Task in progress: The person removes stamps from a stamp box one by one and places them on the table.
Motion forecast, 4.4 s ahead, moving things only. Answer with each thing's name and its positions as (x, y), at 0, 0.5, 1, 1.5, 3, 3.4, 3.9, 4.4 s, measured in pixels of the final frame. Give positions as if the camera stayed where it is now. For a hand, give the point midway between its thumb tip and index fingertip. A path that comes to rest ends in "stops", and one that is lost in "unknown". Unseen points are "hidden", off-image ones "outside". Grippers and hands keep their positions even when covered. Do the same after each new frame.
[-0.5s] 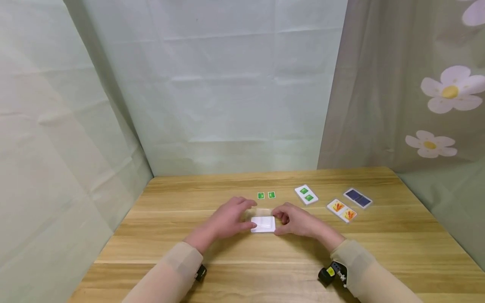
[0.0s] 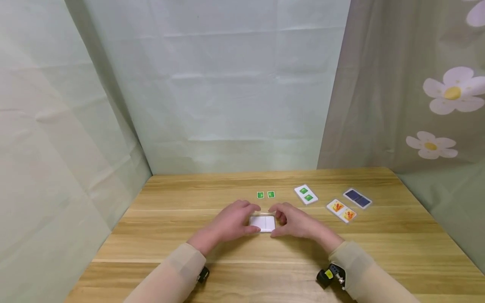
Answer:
clear plastic box lid: (262, 221) (262, 225) (262, 224) (262, 224) (262, 224) (256, 220) (244, 210) (239, 197)
white stamp box base: (262, 224) (262, 225) (262, 225) (262, 225) (262, 226) (256, 222) (244, 212) (239, 198)
left hand: (251, 220) (251, 224) (251, 226) (251, 226) (249, 245) (244, 242) (234, 228) (227, 215)
right hand: (262, 224) (262, 228) (262, 228) (262, 228) (263, 247) (258, 243) (244, 228) (237, 214)

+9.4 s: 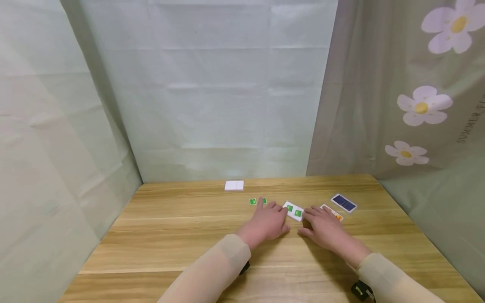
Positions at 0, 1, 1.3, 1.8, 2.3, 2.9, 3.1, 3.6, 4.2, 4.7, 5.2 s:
clear plastic box lid: (294, 211) (276, 220) (271, 222) (262, 225) stops
white stamp box base: (294, 212) (276, 221) (271, 222) (262, 226) stops
green stamp: (298, 214) (282, 221) (277, 222) (269, 225) stops
green stamp: (289, 209) (272, 218) (266, 221) (258, 224) stops
left hand: (280, 219) (262, 236) (258, 237) (249, 243) (247, 236) (250, 230) stops
right hand: (293, 225) (277, 227) (271, 227) (263, 230) stops

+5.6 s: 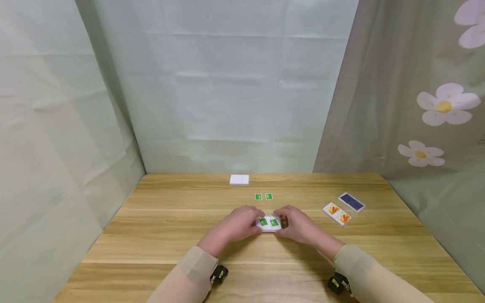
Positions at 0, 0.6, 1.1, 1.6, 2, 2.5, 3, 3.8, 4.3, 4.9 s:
clear plastic box lid: (269, 222) (269, 222) (269, 222) (269, 220) (264, 216) (243, 209) (236, 205) stops
left hand: (255, 225) (254, 225) (254, 225) (255, 222) (249, 217) (229, 207) (222, 204) (222, 205) (238, 210) (252, 223)

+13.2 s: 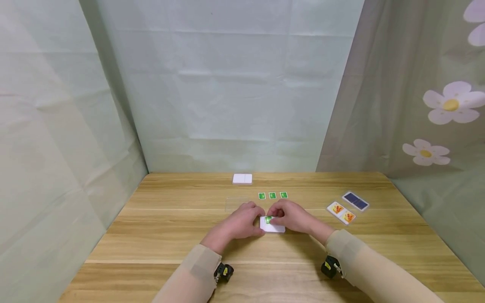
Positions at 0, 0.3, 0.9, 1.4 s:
right hand: (262, 220) (263, 219) (264, 218) (269, 212)

